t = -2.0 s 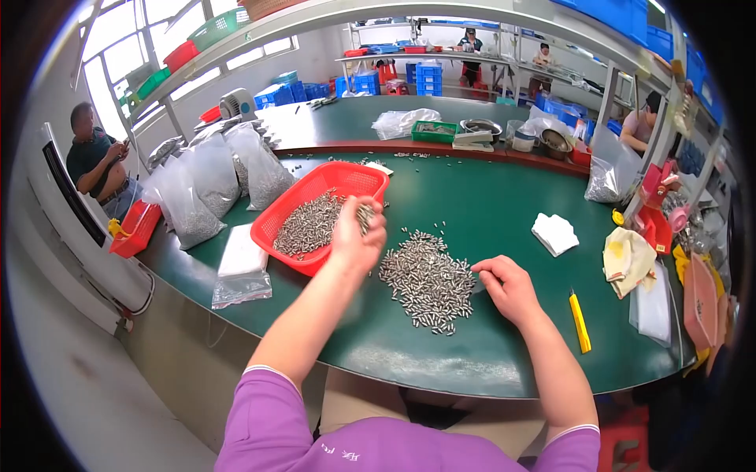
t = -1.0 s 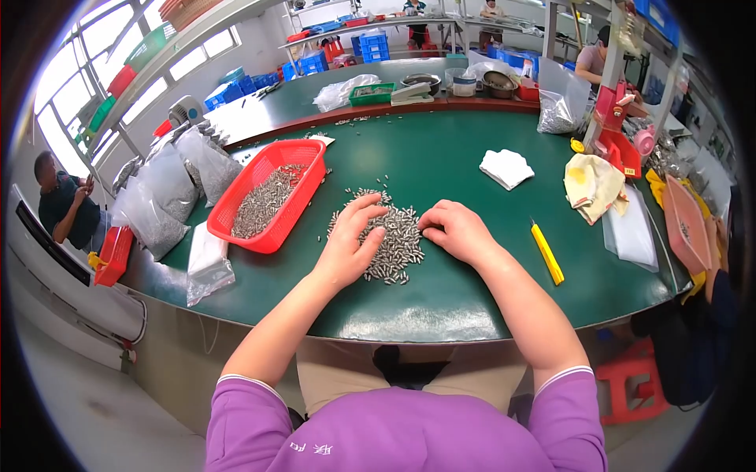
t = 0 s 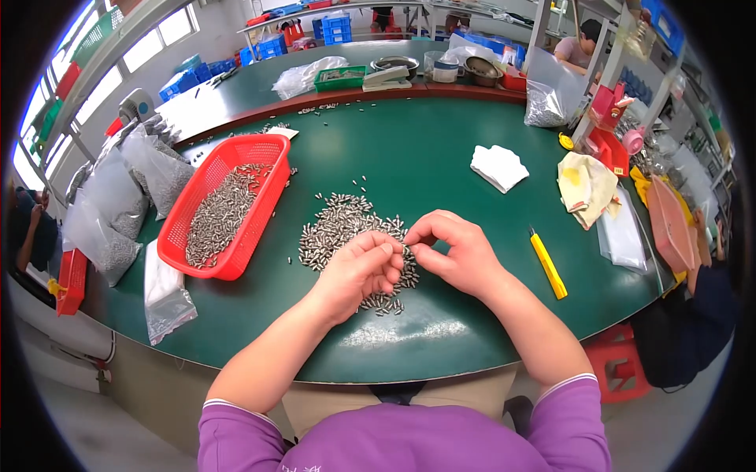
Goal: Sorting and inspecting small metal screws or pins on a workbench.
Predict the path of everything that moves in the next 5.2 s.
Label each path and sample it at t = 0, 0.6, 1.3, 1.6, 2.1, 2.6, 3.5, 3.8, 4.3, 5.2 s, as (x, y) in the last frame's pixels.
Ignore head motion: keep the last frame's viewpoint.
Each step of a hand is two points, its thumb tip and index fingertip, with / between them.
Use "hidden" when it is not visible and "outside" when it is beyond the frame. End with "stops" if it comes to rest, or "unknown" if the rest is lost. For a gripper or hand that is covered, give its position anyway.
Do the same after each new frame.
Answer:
handful of small metal pins: hidden hidden (393, 253) (396, 254) (396, 254) hidden hidden hidden hidden (384, 267)
left hand: (389, 245)/(399, 248) (399, 256)/(406, 261) (388, 248)/(399, 257) (393, 251)/(401, 256) (394, 255)/(399, 251) (401, 257)/(406, 259) (395, 251)/(400, 255) (400, 254)/(403, 261) (400, 256)/(400, 260) (386, 247)/(402, 251)
right hand: (420, 250)/(416, 241) (414, 259)/(403, 242) (428, 249)/(425, 238) (425, 256)/(424, 246) (425, 254)/(426, 248) (410, 257)/(406, 255) (423, 254)/(423, 245) (410, 257)/(408, 250) (407, 258)/(404, 253) (425, 248)/(422, 239)

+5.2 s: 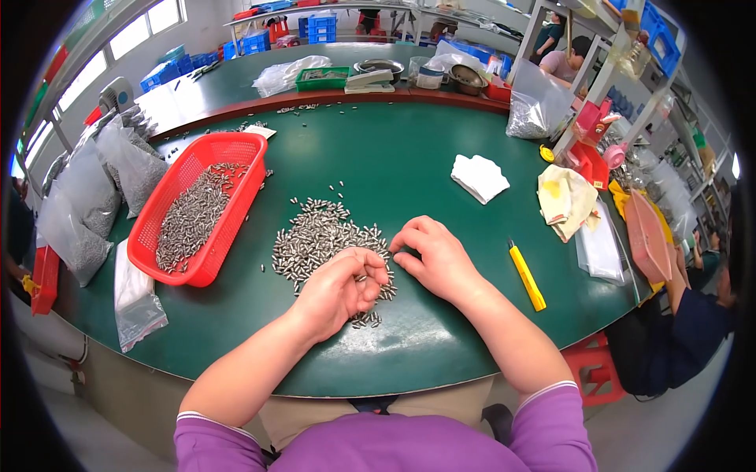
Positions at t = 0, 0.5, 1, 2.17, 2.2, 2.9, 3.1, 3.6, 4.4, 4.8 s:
left hand: (363, 257)/(379, 262) (376, 265)/(380, 268) (376, 260)/(384, 268) (371, 263)/(377, 266) (371, 263)/(378, 266) (376, 269)/(380, 267) (375, 268)/(376, 268) (375, 261)/(380, 265) (360, 252)/(379, 256) (364, 255)/(379, 255)
right hand: (402, 257)/(399, 248) (388, 261)/(386, 255) (391, 258)/(385, 253) (402, 257)/(405, 251) (402, 257)/(404, 250) (392, 257)/(387, 247) (386, 260)/(383, 248) (390, 263)/(385, 254) (403, 251)/(398, 240) (404, 256)/(401, 247)

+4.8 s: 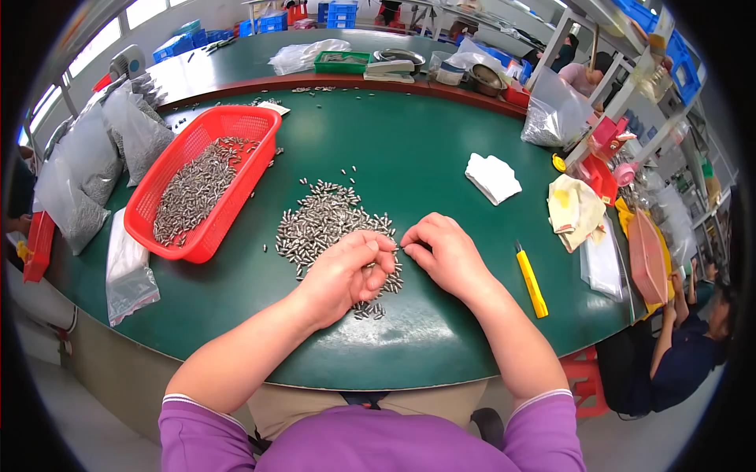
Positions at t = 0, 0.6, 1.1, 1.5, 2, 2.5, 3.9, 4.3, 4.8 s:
small metal pin: hidden hidden hidden (429, 211) (429, 211) (429, 211) (429, 211) (429, 211) (444, 191)
left hand: (374, 244)/(389, 245) (392, 259)/(395, 262) (376, 250)/(389, 258) (375, 246)/(388, 253) (384, 255)/(387, 255) (386, 253)/(392, 255) (387, 253)/(391, 253) (389, 252)/(394, 261) (372, 236)/(380, 250)
right hand: (412, 249)/(410, 240) (402, 255)/(393, 249) (408, 253)/(402, 245) (410, 254)/(410, 247) (402, 259)/(402, 249) (400, 255)/(397, 231) (400, 257)/(400, 226) (405, 249)/(401, 230) (448, 195)/(454, 186)

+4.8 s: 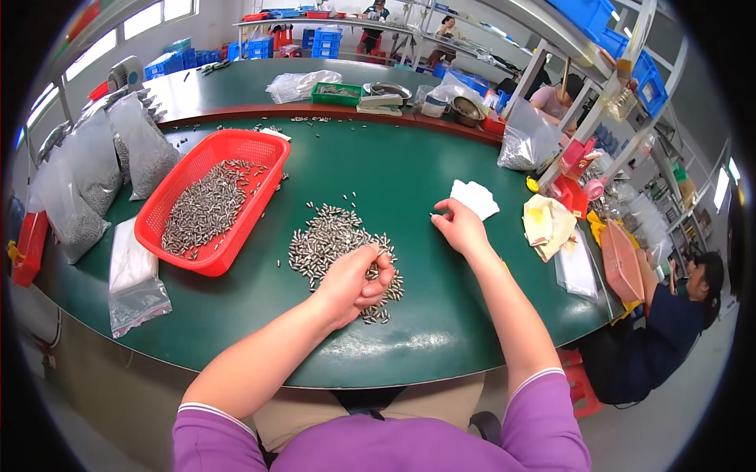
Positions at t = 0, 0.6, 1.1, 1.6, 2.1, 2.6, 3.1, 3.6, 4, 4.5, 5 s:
handful of small metal pins: (372, 271) (367, 263) (358, 277) (357, 278) (357, 280) (357, 281) (359, 284) stops
small metal pin: (432, 214) (406, 214) (400, 241) (386, 266) hidden hidden hidden hidden hidden hidden hidden
left hand: (376, 252)/(384, 263) (372, 244)/(378, 256) (365, 261)/(369, 263) (369, 268)/(371, 274) (372, 270)/(375, 274) (360, 261)/(371, 271) (363, 263)/(375, 274) (368, 273)/(373, 270) (370, 274)/(373, 273) (370, 272)/(374, 278) (366, 269)/(377, 274)
right hand: (434, 218)/(439, 209) (408, 215)/(401, 216) (390, 249)/(387, 241) (378, 266)/(371, 262) (380, 270)/(370, 261) (403, 256)/(401, 250) (400, 266)/(401, 258) (400, 260)/(402, 256) (385, 274)/(381, 261) (392, 260)/(385, 243) (402, 259)/(400, 254)

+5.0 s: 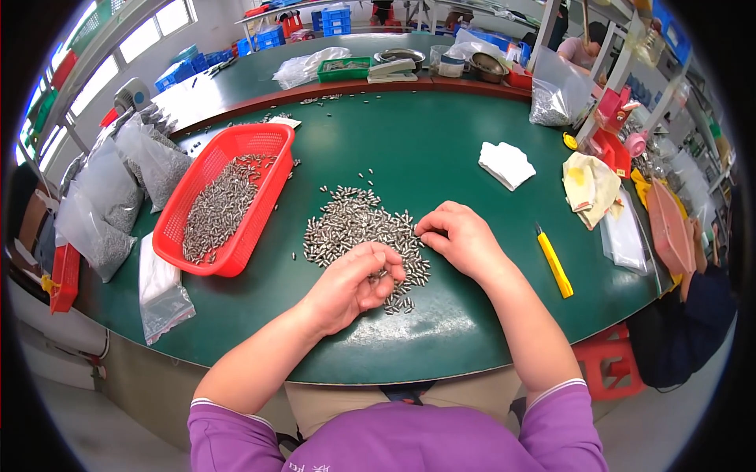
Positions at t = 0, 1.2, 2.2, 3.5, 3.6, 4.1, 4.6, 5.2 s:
right hand: (427, 237)/(425, 231) (412, 238)/(404, 217) (401, 255)/(394, 252) (434, 267)/(433, 257) (435, 266)/(435, 256) (408, 259)/(405, 249) (401, 264)/(390, 243) (431, 259)/(428, 253)

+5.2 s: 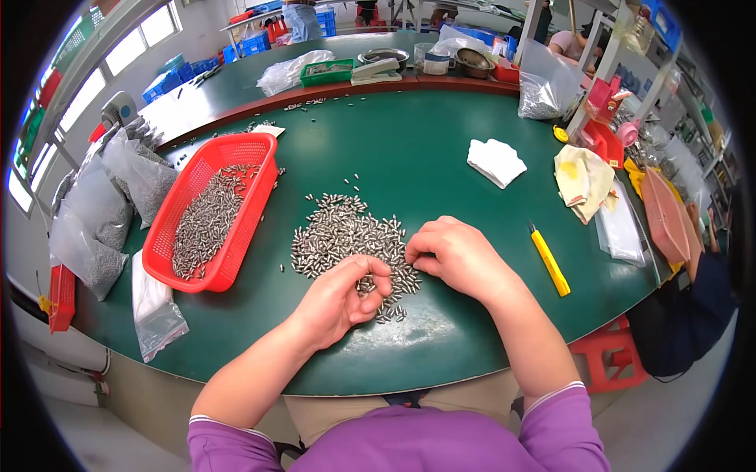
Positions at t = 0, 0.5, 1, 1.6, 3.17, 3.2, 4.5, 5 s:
left hand: (363, 262)/(383, 269) (371, 266)/(384, 273) (378, 271)/(387, 275) (378, 268)/(386, 273) (379, 276)/(392, 273) (380, 276)/(391, 272) (371, 268)/(384, 273) (365, 260)/(384, 269)
right hand: (422, 264)/(418, 258) (423, 262)/(422, 255) (402, 266)/(403, 259) (410, 250)/(406, 242) (415, 250)/(412, 242) (415, 252)/(412, 243) (419, 234)/(415, 227) (415, 250)/(413, 242)

